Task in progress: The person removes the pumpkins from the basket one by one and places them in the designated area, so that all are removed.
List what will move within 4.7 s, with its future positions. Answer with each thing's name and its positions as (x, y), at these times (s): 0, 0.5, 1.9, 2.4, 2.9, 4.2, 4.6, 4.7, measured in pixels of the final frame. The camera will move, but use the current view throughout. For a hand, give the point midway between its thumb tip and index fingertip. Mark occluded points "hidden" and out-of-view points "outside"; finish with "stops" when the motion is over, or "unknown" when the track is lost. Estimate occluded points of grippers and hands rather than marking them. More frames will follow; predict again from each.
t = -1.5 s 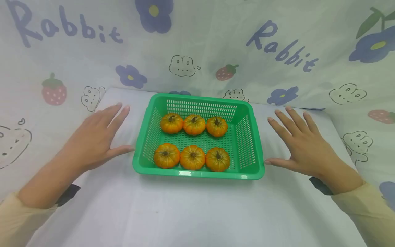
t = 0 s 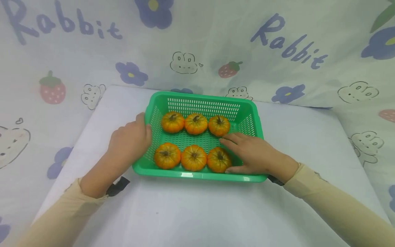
small orange pumpkin: (219, 160) (219, 160) (219, 159) (219, 158) (219, 157) (238, 144) (250, 139) (252, 138)
left hand: (138, 122) (138, 128) stops
right hand: (220, 158) (221, 161) (221, 160) (221, 159) (221, 157) (244, 145) (256, 142) (258, 141)

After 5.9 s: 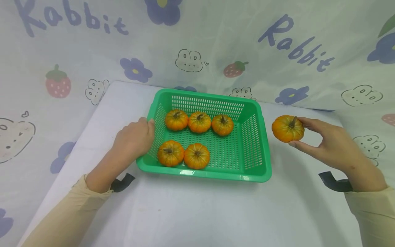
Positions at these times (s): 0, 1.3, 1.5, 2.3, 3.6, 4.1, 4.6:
small orange pumpkin: (288, 129) (278, 128) (277, 129) (273, 131) (269, 130) stops
right hand: (295, 134) (282, 131) (280, 132) (275, 133) (273, 132) (280, 125) (266, 116)

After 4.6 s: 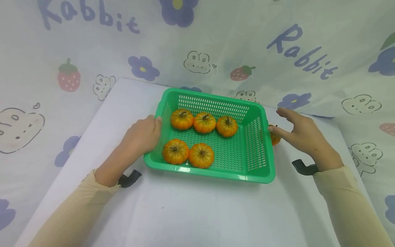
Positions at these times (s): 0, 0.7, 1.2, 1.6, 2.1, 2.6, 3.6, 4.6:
right hand: (272, 119) (237, 115) (226, 122) (225, 128) (226, 130) unknown

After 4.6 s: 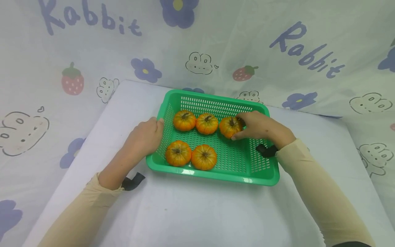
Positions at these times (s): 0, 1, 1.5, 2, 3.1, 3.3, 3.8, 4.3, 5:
small orange pumpkin: (231, 127) (246, 122) (259, 118) (279, 122) (300, 136) (301, 137) (303, 138) (301, 139) (293, 142)
right hand: (231, 129) (247, 126) (258, 120) (280, 123) (303, 138) (304, 139) (307, 141) (305, 141) (296, 144)

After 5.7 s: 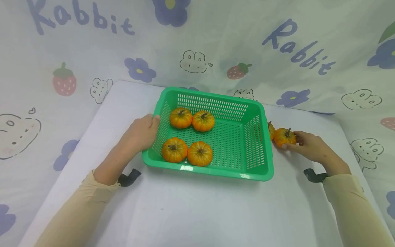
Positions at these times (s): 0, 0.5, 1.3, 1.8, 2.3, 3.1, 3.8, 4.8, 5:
right hand: (287, 140) (287, 139) (292, 137) (290, 132) (274, 130) (237, 133) (207, 145) (199, 153) (199, 153)

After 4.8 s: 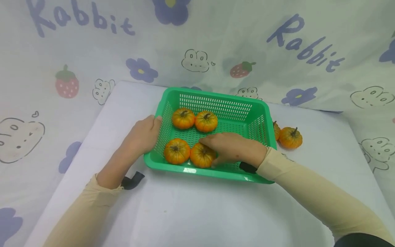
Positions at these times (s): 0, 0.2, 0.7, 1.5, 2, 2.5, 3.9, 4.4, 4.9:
small orange pumpkin: (202, 155) (203, 155) (203, 155) (207, 152) (221, 150) (243, 145) (296, 150) (287, 155) (283, 156)
right hand: (202, 155) (202, 154) (202, 154) (207, 153) (220, 152) (244, 147) (299, 153) (288, 158) (282, 158)

